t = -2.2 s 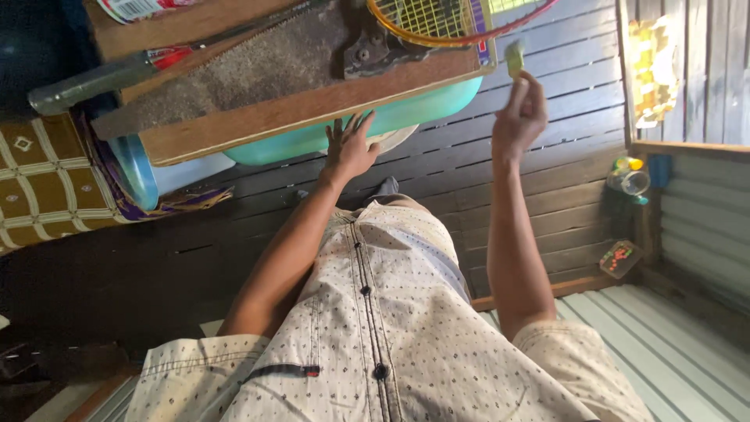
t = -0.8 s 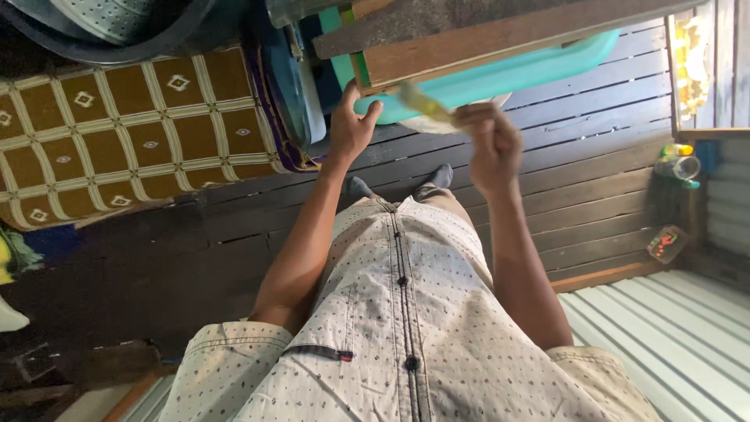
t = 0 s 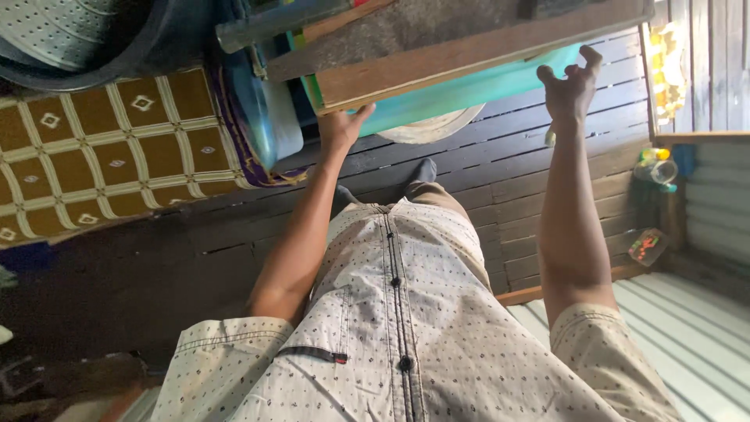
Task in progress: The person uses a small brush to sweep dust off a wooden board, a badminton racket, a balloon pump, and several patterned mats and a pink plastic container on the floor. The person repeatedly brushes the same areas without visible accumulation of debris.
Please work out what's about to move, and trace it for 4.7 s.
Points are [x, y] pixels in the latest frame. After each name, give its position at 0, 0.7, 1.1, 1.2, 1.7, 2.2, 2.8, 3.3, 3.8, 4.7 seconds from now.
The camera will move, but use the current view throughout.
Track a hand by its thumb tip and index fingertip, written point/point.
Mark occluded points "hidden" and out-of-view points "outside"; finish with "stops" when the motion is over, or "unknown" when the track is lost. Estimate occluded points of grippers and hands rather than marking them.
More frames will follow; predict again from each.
small paintbrush with pale bristles: [550, 137] hidden hidden hidden hidden [500, 127] [525, 25] [548, 49] [496, 88] [290, 152]
left hand: [374, 106]/[359, 95] [366, 120]/[355, 115] [362, 122]/[354, 119] [362, 123]/[354, 120] [365, 128]/[355, 118] [353, 185]/[355, 169] [363, 91]/[329, 42] [380, 110]/[351, 53] [401, 136]/[351, 67] [254, 144]/[229, 124]
right hand: [540, 72]/[584, 49] [523, 75]/[539, 62] [531, 71]/[544, 66] [532, 71]/[544, 69] [519, 80]/[538, 65] [570, 88]/[518, 116] [541, 35]/[520, 32] [515, 89]/[506, 75] [489, 133]/[484, 117] [302, 164]/[297, 163]

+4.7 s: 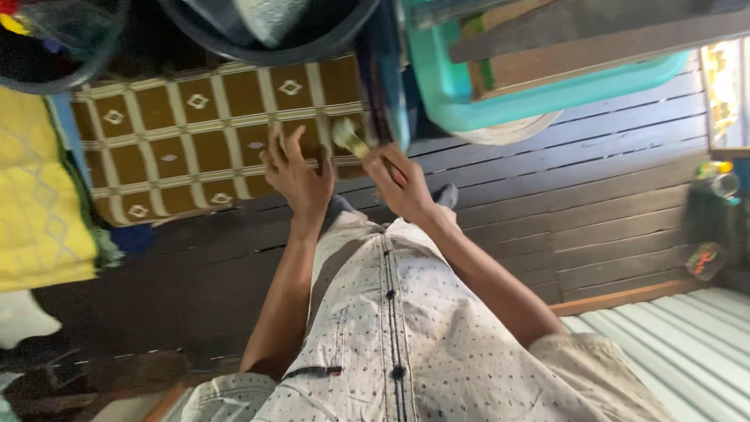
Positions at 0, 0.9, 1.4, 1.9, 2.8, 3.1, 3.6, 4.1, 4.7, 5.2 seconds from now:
small paintbrush with pale bristles: [362, 150] [328, 91] [353, 133] [374, 129] [397, 165] [449, 87] [437, 133] [352, 151] [452, 168] [430, 135]
left hand: [324, 142]/[305, 123] [317, 93]/[292, 59] [319, 96]/[290, 60] [323, 107]/[296, 72] [311, 121]/[298, 94] [311, 116]/[293, 93] [308, 118]/[279, 83] [301, 119]/[291, 88] [307, 126]/[281, 87] [358, 125]/[334, 84]
right hand: [374, 161]/[367, 160] [364, 92]/[357, 88] [385, 139]/[379, 132] [398, 148]/[392, 138] [424, 169]/[415, 170] [459, 106]/[447, 111] [434, 150]/[426, 149] [366, 174]/[360, 174] [438, 176]/[432, 172] [445, 156]/[435, 156]

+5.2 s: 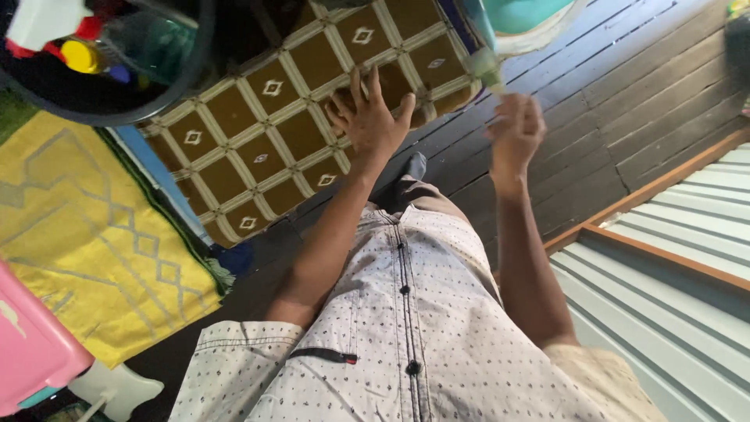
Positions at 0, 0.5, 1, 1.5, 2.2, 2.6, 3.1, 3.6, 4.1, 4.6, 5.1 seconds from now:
small paintbrush with pale bristles: [492, 80] [525, 26] outside [494, 65] [406, 78] [383, 98] [439, 77] [440, 109] [483, 77] [439, 90] [396, 134]
left hand: [408, 98]/[372, 64] [415, 94]/[382, 57] [414, 114]/[386, 75] [418, 109]/[388, 76] [349, 122]/[299, 99] [340, 122]/[295, 97] [333, 125]/[294, 101] [332, 119]/[292, 97] [364, 115]/[319, 97] [360, 120]/[319, 102] [354, 121]/[311, 103]
right hand: [516, 96]/[503, 101] [529, 52]/[519, 49] [518, 15]/[508, 11] [516, 57]/[506, 60] [426, 86]/[419, 69] [404, 108]/[393, 98] [452, 103]/[447, 100] [478, 107]/[466, 112] [484, 94]/[473, 95] [470, 92]/[461, 88] [431, 122]/[424, 120]

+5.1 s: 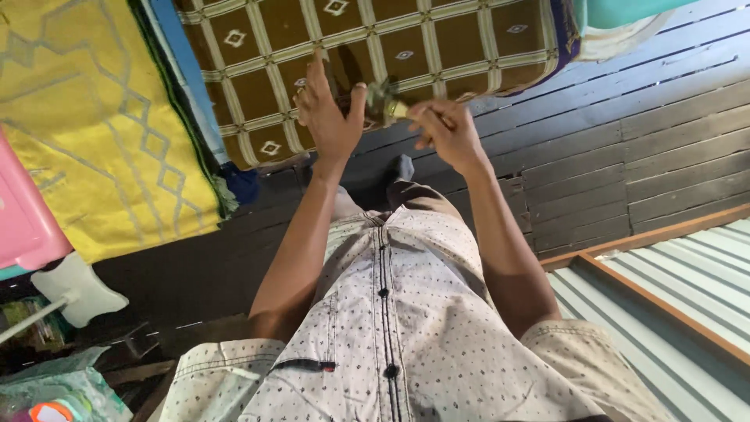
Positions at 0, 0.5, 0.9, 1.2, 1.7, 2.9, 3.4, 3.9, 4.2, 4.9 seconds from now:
small paintbrush with pale bristles: [398, 109] [392, 81] [310, 76] [324, 56] [407, 86] [536, 97] [473, 104] [466, 118] [476, 111] [449, 117]
left hand: [357, 84]/[315, 53] [277, 70]/[254, 56] [268, 74]/[241, 40] [268, 65]/[247, 34] [274, 58]/[249, 26] [356, 86]/[338, 52] [364, 97]/[345, 65] stops
right hand: [437, 103]/[430, 100] [401, 109]/[395, 101] [323, 93]/[320, 87] [331, 80]/[324, 78] [410, 108]/[405, 105] [495, 114]/[494, 102] [482, 133]/[477, 128] [460, 148]/[456, 147] [474, 139]/[467, 138] [462, 139]/[455, 137]

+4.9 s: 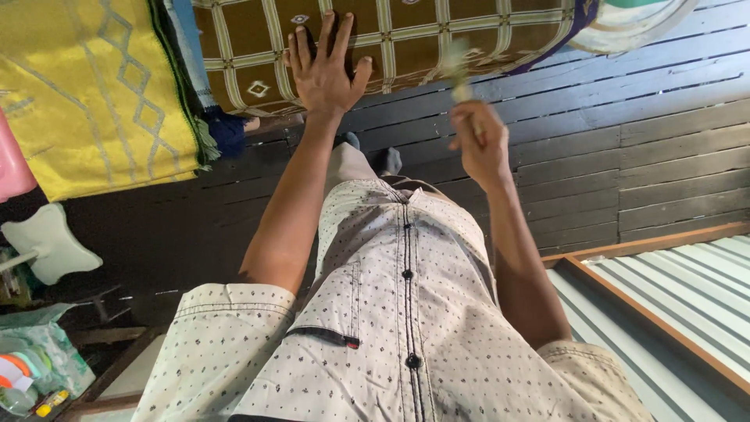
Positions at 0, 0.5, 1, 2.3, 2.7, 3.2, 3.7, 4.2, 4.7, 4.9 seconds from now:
small paintbrush with pale bristles: [461, 84] [481, 82] [478, 58] outside outside outside outside outside [490, 24] outside
left hand: [365, 56]/[348, 17] [360, 54]/[345, 16] [386, 8]/outside outside outside outside outside/[442, 1] outside/[411, 20] outside outside
right hand: [471, 111]/[464, 108] [486, 106]/[480, 103] [491, 79]/[482, 78] outside [637, 18]/[631, 6] outside outside outside/[619, 0] [546, 38]/[528, 40] [511, 32]/[495, 29]

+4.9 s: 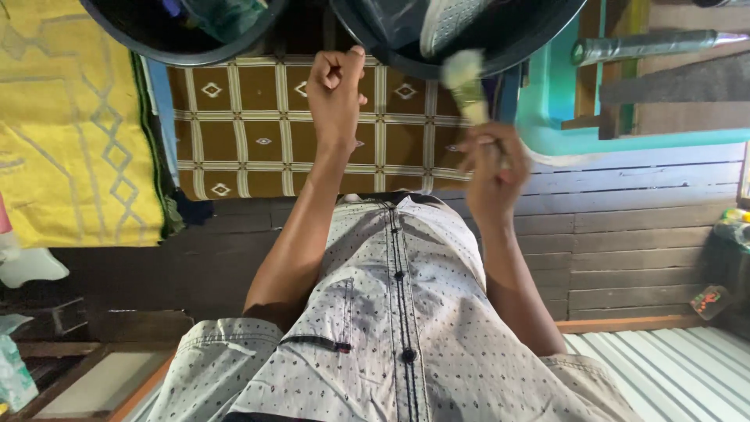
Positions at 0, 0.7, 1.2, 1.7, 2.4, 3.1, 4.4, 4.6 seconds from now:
small paintbrush with pale bristles: [472, 103] [385, 78] [416, 94] [485, 112] [506, 124] [540, 112] [391, 108] [417, 99]
left hand: [353, 51]/[353, 68] [329, 44]/[352, 30] [343, 45]/[362, 47] [412, 60]/[402, 95] [425, 71]/[419, 97] [410, 74]/[405, 96] [302, 92]/[278, 68] [311, 85]/[285, 62]
right hand: [485, 135]/[473, 131] [405, 101]/[393, 97] [441, 116]/[429, 116] [523, 151]/[510, 138] [536, 156]/[524, 149] [540, 146]/[534, 137] [410, 133]/[403, 120] [416, 129]/[414, 116]

